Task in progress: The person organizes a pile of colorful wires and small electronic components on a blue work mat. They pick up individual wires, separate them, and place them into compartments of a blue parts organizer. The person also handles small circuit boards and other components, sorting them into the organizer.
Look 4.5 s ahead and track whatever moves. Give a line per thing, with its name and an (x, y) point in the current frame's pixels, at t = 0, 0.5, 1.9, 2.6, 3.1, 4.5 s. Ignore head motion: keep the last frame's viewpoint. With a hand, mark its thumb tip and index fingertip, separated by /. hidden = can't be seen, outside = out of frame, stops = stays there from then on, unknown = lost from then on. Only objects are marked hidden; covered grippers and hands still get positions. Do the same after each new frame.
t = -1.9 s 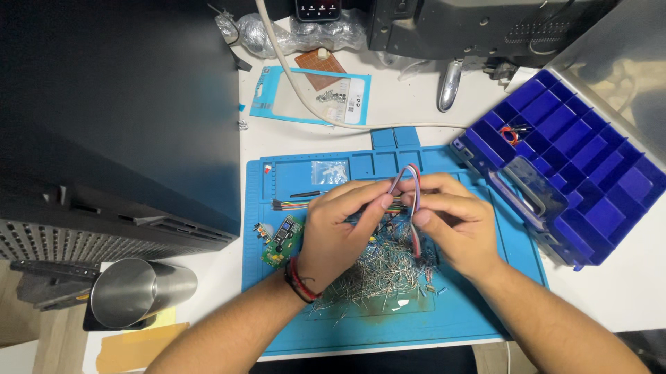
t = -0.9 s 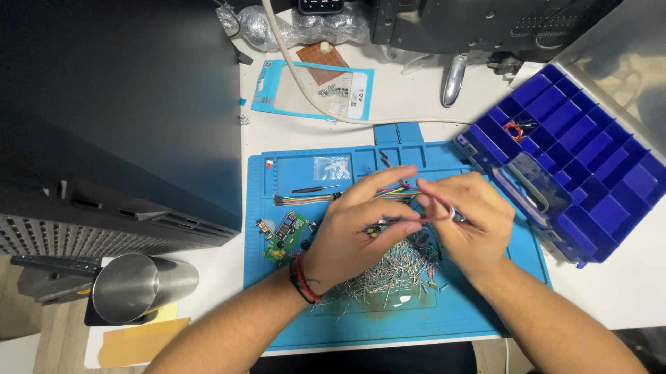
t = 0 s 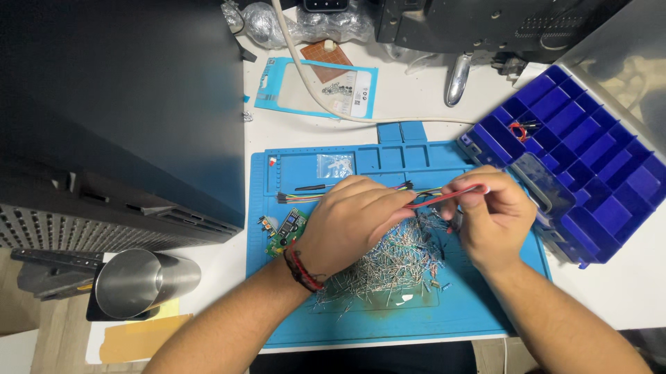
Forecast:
red, white and purple jumper wire ribbon: (445, 195) (448, 191) (421, 206) (404, 198) (421, 202) (440, 213)
left hand: (407, 211)/(411, 196) (417, 217)/(425, 200) (416, 220)/(417, 206) (406, 211)/(410, 196) (407, 216)/(422, 201) (416, 235)/(412, 215)
right hand: (468, 193)/(457, 187) (468, 181)/(466, 160) (398, 221)/(397, 219) (415, 211)/(427, 189) (427, 197)/(418, 194) (424, 217)/(418, 216)

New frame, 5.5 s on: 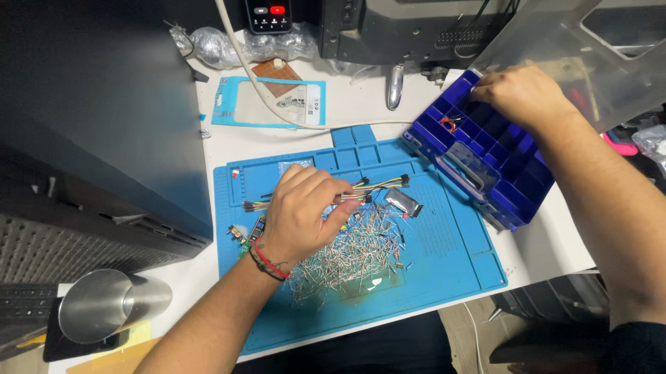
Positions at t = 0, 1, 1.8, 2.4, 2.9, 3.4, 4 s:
yellow, green and blue jumper wire ribbon: hidden (331, 192) (356, 172) (353, 175) (364, 179) (362, 185) (357, 187)
left hand: (359, 204)/(349, 196) (320, 199)/(315, 185) (345, 190)/(345, 179) (336, 175)/(350, 164) (356, 191)/(368, 166) (348, 188)/(365, 175) (349, 189)/(364, 175)
right hand: (488, 102)/(469, 99) (347, 198)/(345, 183) (362, 170)/(360, 166) (359, 183)/(359, 172) (360, 183)/(362, 170) (357, 188)/(357, 174) (360, 186)/(358, 182)

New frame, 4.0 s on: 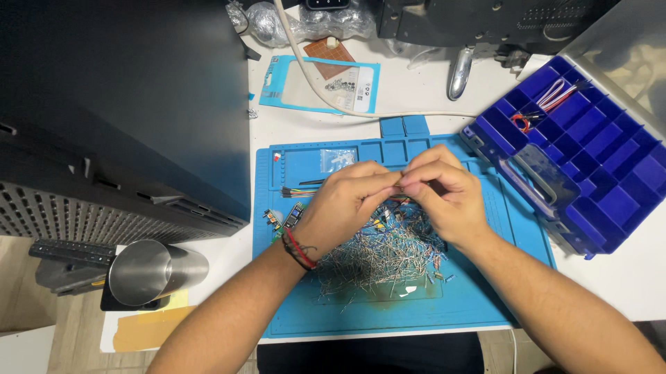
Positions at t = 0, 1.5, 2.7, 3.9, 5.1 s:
yellow, green and blue jumper wire ribbon: (400, 187) (360, 188) (348, 176) (369, 190) (388, 167)
wide rainbow jumper wire ribbon: hidden (387, 181) (396, 181) (411, 173) (422, 169)
left hand: (391, 188)/(410, 175) (356, 177)/(355, 178) (381, 171)/(361, 147) (400, 188)/(408, 183) (378, 169)/(400, 157)
right hand: (403, 186)/(402, 182) (388, 182)/(388, 174) (395, 204)/(401, 162) (389, 200)/(415, 148) (408, 174)/(406, 163)

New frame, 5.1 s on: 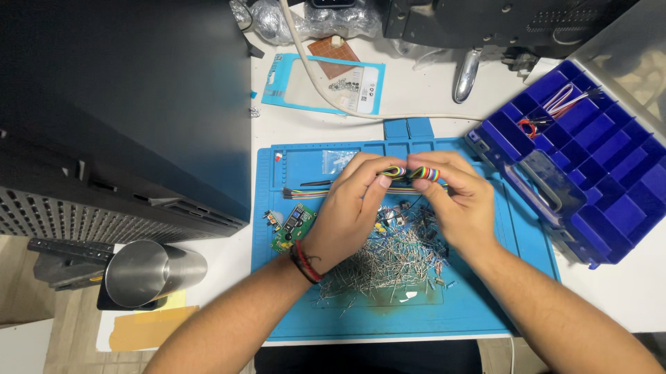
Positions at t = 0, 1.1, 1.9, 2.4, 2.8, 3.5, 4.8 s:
yellow, green and blue jumper wire ribbon: (393, 171) (409, 187) (414, 194) (407, 196) (454, 203) hidden (576, 115)
wide rainbow jumper wire ribbon: (427, 173) (421, 187) (428, 192) (421, 195) (465, 199) hidden (580, 116)
left hand: (382, 173)/(405, 161) (398, 184)/(401, 181) (403, 200)/(418, 175) (403, 197)/(421, 194) (418, 214)/(429, 169) (385, 186)/(380, 152) (365, 168)/(364, 144)
right hand: (413, 179)/(411, 167) (408, 196)/(414, 173) (410, 194)/(413, 189) (406, 205)/(403, 182) (449, 199)/(442, 193) (602, 122)/(590, 102) (599, 90)/(578, 87)

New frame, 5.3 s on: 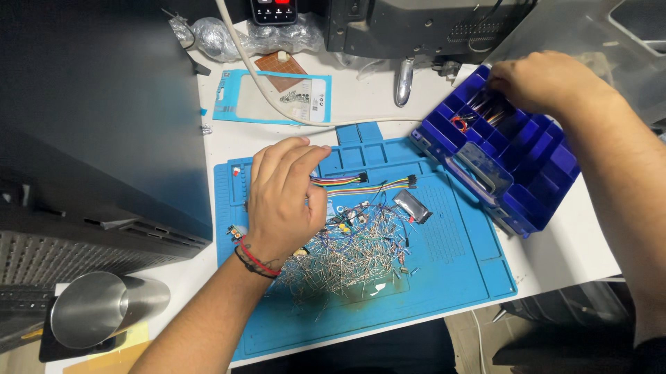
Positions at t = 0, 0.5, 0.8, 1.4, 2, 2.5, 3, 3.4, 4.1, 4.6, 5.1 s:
left hand: (301, 181)/(324, 150) (304, 178)/(326, 152) (304, 179)/(325, 152) (307, 178)/(326, 152) (308, 178)/(328, 153) (309, 180)/(328, 155) (308, 179)/(326, 155) (309, 180)/(327, 154) (309, 180)/(328, 156) (307, 177)/(319, 153) (305, 173)/(313, 170)
right hand: (496, 87)/(496, 86) (503, 102)/(481, 101) (502, 100)/(477, 96) (507, 114)/(483, 106) (519, 112)/(497, 109) (512, 121)/(487, 113) (513, 129)/(489, 110) (495, 133)/(498, 119) (492, 113)/(513, 101) (464, 113)/(478, 110) (351, 178)/(347, 158)

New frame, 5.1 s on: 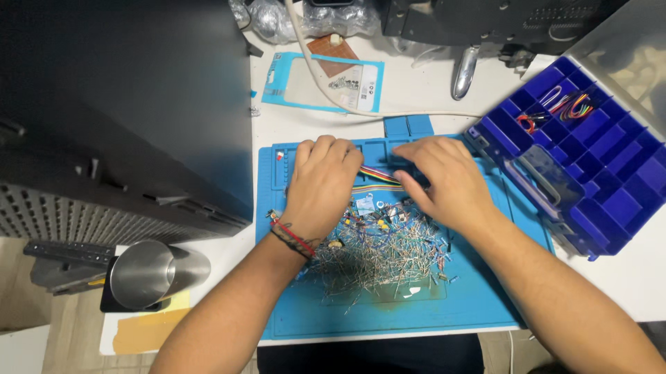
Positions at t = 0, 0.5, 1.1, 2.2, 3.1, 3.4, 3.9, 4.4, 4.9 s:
purple, red and yellow jumper wire ribbon: (377, 175) (401, 169) (403, 180) (419, 183) (556, 109) hidden hidden hidden hidden
left hand: (349, 165)/(357, 162) (392, 178)/(392, 172) (385, 171)/(397, 160) (411, 195)/(413, 182) (414, 203)/(409, 165) (414, 204)/(406, 173) (412, 204)/(403, 174) (412, 203)/(402, 174) (379, 173)/(378, 158)
right hand: (397, 173)/(394, 152) (414, 167)/(416, 167) (402, 195)/(405, 180) (416, 183)/(410, 177) (569, 94)/(551, 103) (604, 87)/(588, 73) (586, 97)/(580, 95) (584, 108)/(561, 94) (575, 118)/(550, 101)

